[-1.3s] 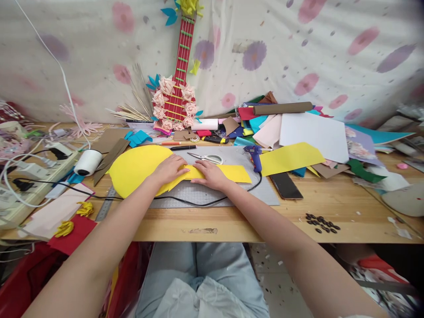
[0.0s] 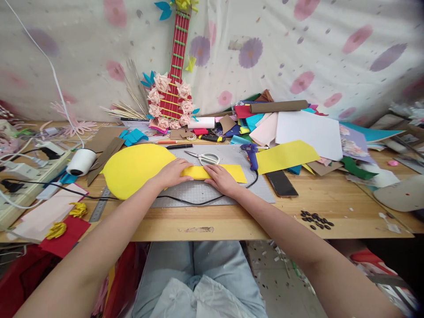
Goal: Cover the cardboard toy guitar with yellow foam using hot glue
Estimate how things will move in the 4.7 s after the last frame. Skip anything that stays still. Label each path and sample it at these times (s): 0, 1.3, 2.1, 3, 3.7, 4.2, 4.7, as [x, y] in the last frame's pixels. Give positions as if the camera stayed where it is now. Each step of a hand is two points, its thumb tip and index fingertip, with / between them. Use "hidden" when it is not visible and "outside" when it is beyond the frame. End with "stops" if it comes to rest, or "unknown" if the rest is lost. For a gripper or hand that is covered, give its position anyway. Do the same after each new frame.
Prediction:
blue hot glue gun: [251, 153] [251, 153] [251, 153] [251, 153] [251, 153] [222, 152] [188, 150]
left hand: [192, 178]/[194, 166] [192, 178]/[196, 167] [178, 167]/[186, 158] [186, 167]/[188, 159] [189, 156]/[191, 153] [158, 146]/[161, 146] [145, 152]/[145, 155]
right hand: [204, 181]/[201, 167] [196, 180]/[195, 163] [203, 167]/[203, 160] [199, 168]/[197, 158] [255, 151]/[262, 153] unknown

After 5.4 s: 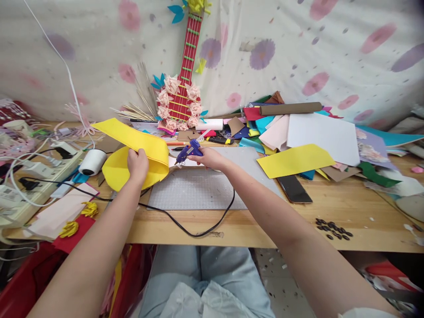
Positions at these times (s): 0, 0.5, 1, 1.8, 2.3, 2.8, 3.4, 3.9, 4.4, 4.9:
blue hot glue gun: [189, 150] [192, 148] [200, 150] [203, 152] [224, 152] [215, 151] [231, 154] [236, 151] [241, 150] [244, 152]
left hand: [140, 151]/[142, 150] [143, 150]/[146, 150] [151, 151]/[153, 152] [156, 152]/[157, 153] stops
right hand: [186, 157]/[192, 159] [188, 155]/[194, 155] [198, 156]/[202, 155] [201, 158]/[206, 159] [222, 158]/[226, 160] [213, 157]/[218, 158] [231, 161]/[236, 164] [235, 158]/[241, 160] [239, 157]/[242, 159] [241, 159]/[248, 162]

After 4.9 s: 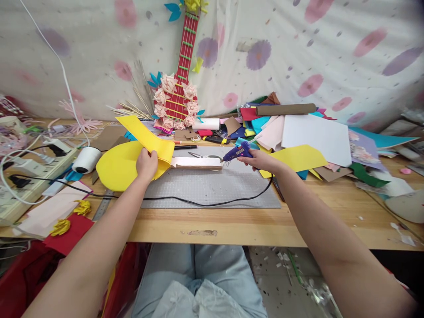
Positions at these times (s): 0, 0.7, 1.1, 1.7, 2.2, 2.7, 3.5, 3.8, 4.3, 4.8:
blue hot glue gun: [239, 152] [230, 155] [216, 154] [194, 152] [189, 154] [206, 154] [249, 149] [252, 151] [254, 153] [251, 155]
left hand: [152, 152]/[154, 154] [152, 152]/[153, 153] [152, 152]/[154, 153] [152, 151]/[153, 152] [152, 151]/[153, 152] [151, 151]/[153, 152] [179, 150]/[179, 152] [192, 158]/[190, 157] [192, 162]/[182, 150] [195, 170]/[180, 155]
right hand: [236, 158]/[243, 162] [228, 162]/[233, 163] [214, 160]/[220, 162] [193, 160]/[197, 161] [188, 161]/[193, 161] [204, 161]/[209, 163] [243, 152]/[244, 158] [245, 154]/[246, 159] [247, 156]/[249, 159] [244, 161]/[250, 159]

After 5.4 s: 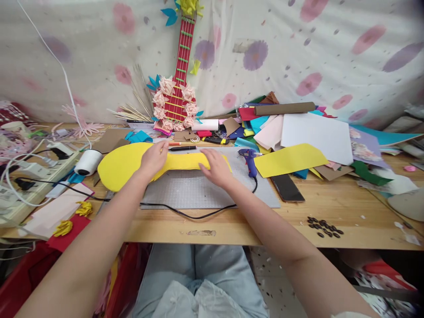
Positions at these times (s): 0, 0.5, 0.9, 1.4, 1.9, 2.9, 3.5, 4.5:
yellow foam-covered cardboard guitar: [166, 163] [157, 163] stops
left hand: [169, 147]/[169, 145] [173, 164]/[173, 156] [173, 164]/[174, 155] [172, 163]/[173, 155] [191, 167]/[191, 158] [195, 170]/[195, 159] [195, 171]/[196, 160] [177, 167]/[178, 156]
right hand: [199, 164]/[198, 151] [172, 180]/[178, 161] [192, 179]/[199, 161] [207, 174]/[215, 158] [204, 164]/[205, 156] [203, 169]/[204, 158] [206, 170]/[206, 157] [212, 170]/[210, 158]

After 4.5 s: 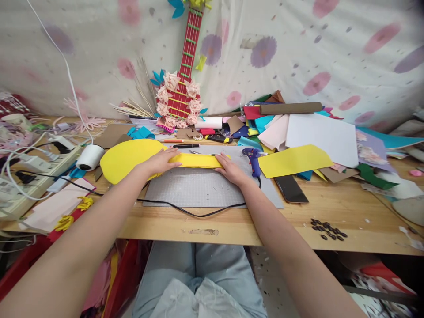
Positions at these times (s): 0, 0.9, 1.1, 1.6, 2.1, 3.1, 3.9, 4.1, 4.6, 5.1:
blue hot glue gun: [252, 156] [252, 156] [252, 156] [252, 156] [252, 156] [252, 156] [252, 156] [251, 156] [259, 144] [196, 158]
left hand: [180, 164]/[181, 153] [182, 166]/[184, 156] [182, 167]/[184, 156] [183, 167]/[184, 156] [183, 167]/[184, 156] [174, 164]/[171, 153] [174, 162]/[170, 152] [170, 154]/[169, 148] [152, 155]/[153, 149] [145, 153]/[144, 148]
right hand: [214, 168]/[213, 156] [205, 170]/[208, 153] [191, 167]/[193, 152] [203, 170]/[200, 155] [214, 167]/[213, 156] [212, 170]/[211, 159] [278, 147]/[272, 150] [255, 152]/[257, 153] [247, 152]/[249, 151] [192, 167]/[195, 167]

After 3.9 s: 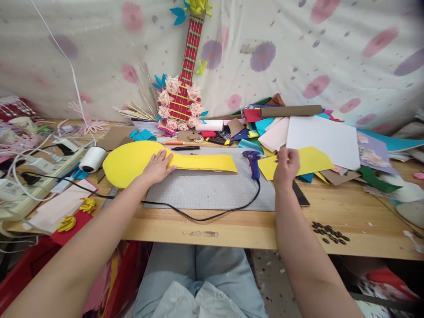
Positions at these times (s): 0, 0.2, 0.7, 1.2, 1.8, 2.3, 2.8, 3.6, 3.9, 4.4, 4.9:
blue hot glue gun: [253, 159] [251, 159] [259, 147] [196, 160] [193, 162] [193, 161] [193, 161] [187, 164] [186, 165] [195, 162] [250, 153]
left hand: [175, 165]/[171, 154] [170, 157]/[170, 150] [153, 157]/[154, 151] [147, 155]/[146, 150] stops
right hand: [278, 150]/[272, 153] [255, 154]/[257, 156] [247, 155]/[249, 154] [192, 169]/[195, 170] [188, 161]/[191, 169] [188, 160]/[190, 169] [188, 161]/[190, 169] [182, 166]/[187, 174] [182, 169]/[187, 177] [193, 165]/[195, 173] [245, 153]/[250, 159]

